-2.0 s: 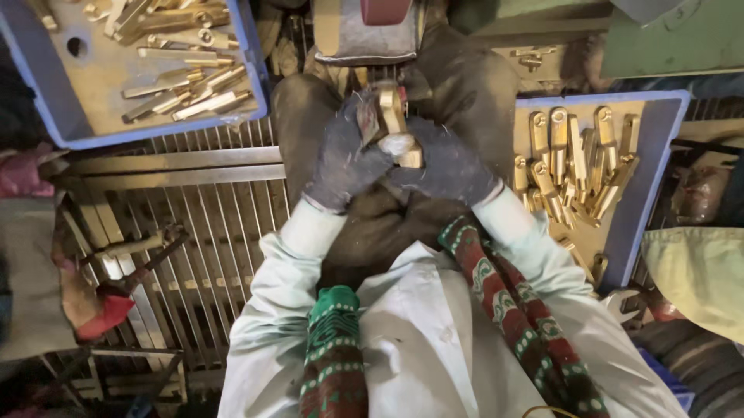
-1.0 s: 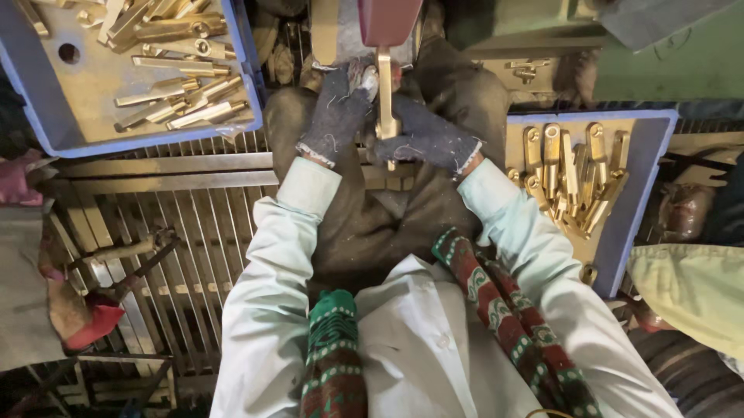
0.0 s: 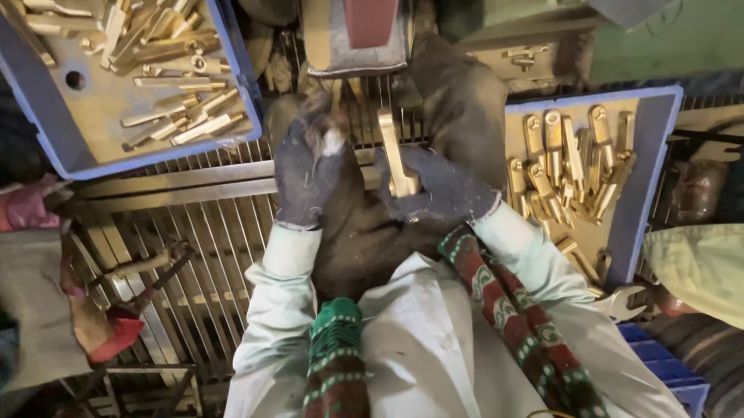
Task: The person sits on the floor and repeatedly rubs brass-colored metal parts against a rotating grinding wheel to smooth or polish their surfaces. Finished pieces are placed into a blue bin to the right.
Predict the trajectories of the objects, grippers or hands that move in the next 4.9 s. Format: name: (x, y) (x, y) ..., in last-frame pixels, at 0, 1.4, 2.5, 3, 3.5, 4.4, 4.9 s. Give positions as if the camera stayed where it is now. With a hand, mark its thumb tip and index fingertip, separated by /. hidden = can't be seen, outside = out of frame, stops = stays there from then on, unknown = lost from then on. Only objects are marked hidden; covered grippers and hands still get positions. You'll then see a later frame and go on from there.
brass bar with rounded eye end: (395, 157) (391, 117) (149, 128) (151, 102) (152, 76) stops
brass bar with rounded eye end: (518, 188) (518, 188) (518, 188) (527, 199) (543, 183) (393, 62) (395, 58)
small dirty rag pad: (321, 122) (365, 75) (180, 148) (261, 130) (317, 131) (334, 77) (345, 73)
left hand: (341, 132)/(333, 116) (372, 74)/(385, 74) (114, 116)/(131, 91) (224, 115)/(251, 95) (316, 120)/(335, 114) (351, 84)/(351, 61) (361, 77)/(348, 74)
right hand: (391, 209)/(377, 171) (374, 136)/(369, 127) (525, 185)/(540, 186) (505, 211)/(532, 198) (539, 201)/(532, 194) (422, 60)/(424, 43) (432, 53)/(441, 33)

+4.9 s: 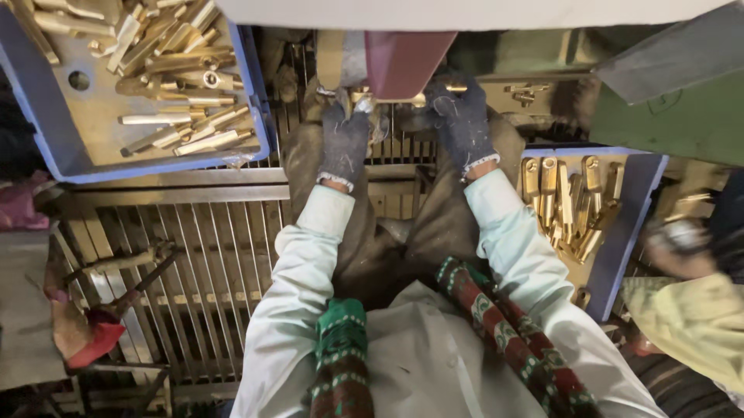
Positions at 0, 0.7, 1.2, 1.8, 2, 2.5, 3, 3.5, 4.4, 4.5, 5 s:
brass bar with rounded eye end: (398, 95) (370, 128) (367, 89) (370, 92) (364, 89) (400, 138) (389, 97) (380, 98) (445, 134) (436, 121) (419, 101)
small dirty rag pad: (346, 102) (312, 105) (323, 54) (325, 61) (319, 57) (327, 139) (332, 106) (337, 103) (380, 128) (372, 119) (371, 108)
left hand: (361, 108)/(349, 103) (338, 120)/(322, 80) (342, 57)/(331, 49) (341, 61)/(330, 49) (334, 63)/(325, 44) (343, 150)/(337, 118) (340, 98)/(352, 104) (356, 104)/(355, 104) (400, 149)/(401, 117) (395, 127)/(395, 105) (383, 106)/(385, 101)
right hand: (433, 95)/(441, 73) (387, 155)/(395, 122) (377, 125)/(378, 123) (375, 122)/(378, 119) (377, 128)/(384, 116) (426, 146)/(445, 108) (423, 97)/(447, 63) (415, 85)/(434, 63) (477, 137)/(489, 107) (470, 132)/(483, 98) (451, 101)/(471, 79)

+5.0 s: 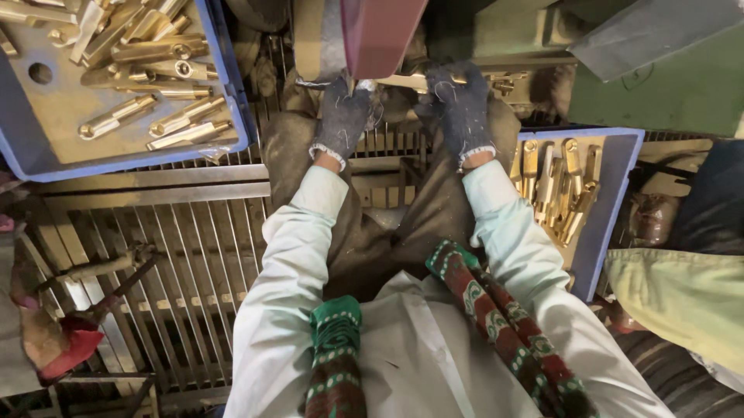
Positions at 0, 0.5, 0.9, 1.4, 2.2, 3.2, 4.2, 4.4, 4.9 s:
brass bar with rounded eye end: (407, 81) (403, 75) (404, 81) (399, 86) (401, 147) (381, 112) (380, 120) (382, 120) (393, 143)
small dirty rag pad: (358, 88) (349, 83) (347, 84) (338, 88) (375, 139) (357, 88) (364, 88) (362, 90) (369, 108)
left hand: (370, 86)/(372, 82) (365, 81)/(361, 80) (360, 80)/(355, 83) (355, 94)/(353, 84) (387, 163)/(393, 121) (362, 101)/(366, 90) (373, 87)/(387, 78) (369, 90)/(379, 91) (370, 117)/(378, 97)
right hand: (439, 81)/(458, 60) (431, 74)/(448, 52) (424, 73)/(445, 51) (417, 77)/(439, 51) (398, 187)/(399, 144) (388, 124)/(372, 120) (364, 168)/(364, 140) (373, 148)/(370, 138) (381, 186)/(379, 148)

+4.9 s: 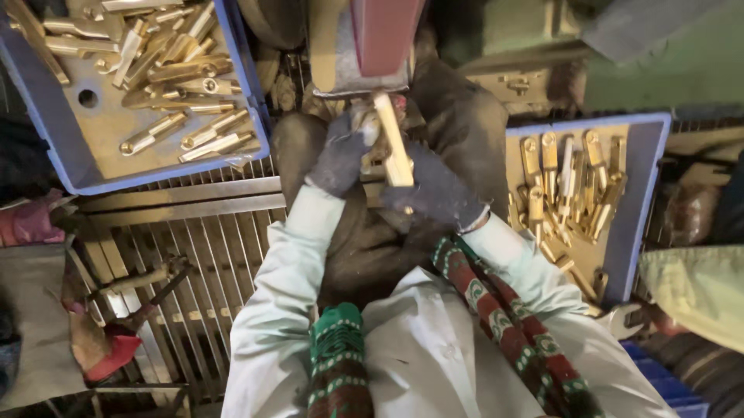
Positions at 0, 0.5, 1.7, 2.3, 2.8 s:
brass bar with rounded eye end: (394, 149) (135, 126) (169, 124) stops
brass bar with rounded eye end: hidden hidden (459, 168) (384, 78) (384, 70)
small dirty rag pad: (370, 116) (145, 150) (386, 177) (327, 89) (336, 85)
left hand: (370, 124)/(378, 105) (102, 141)/(118, 118) (394, 190)/(399, 158) (340, 96)/(340, 79) (349, 83)/(338, 87)
right hand: (380, 191)/(378, 154) (515, 185)/(529, 175) (480, 177)/(494, 131) (414, 82)/(421, 62) (415, 69)/(427, 50)

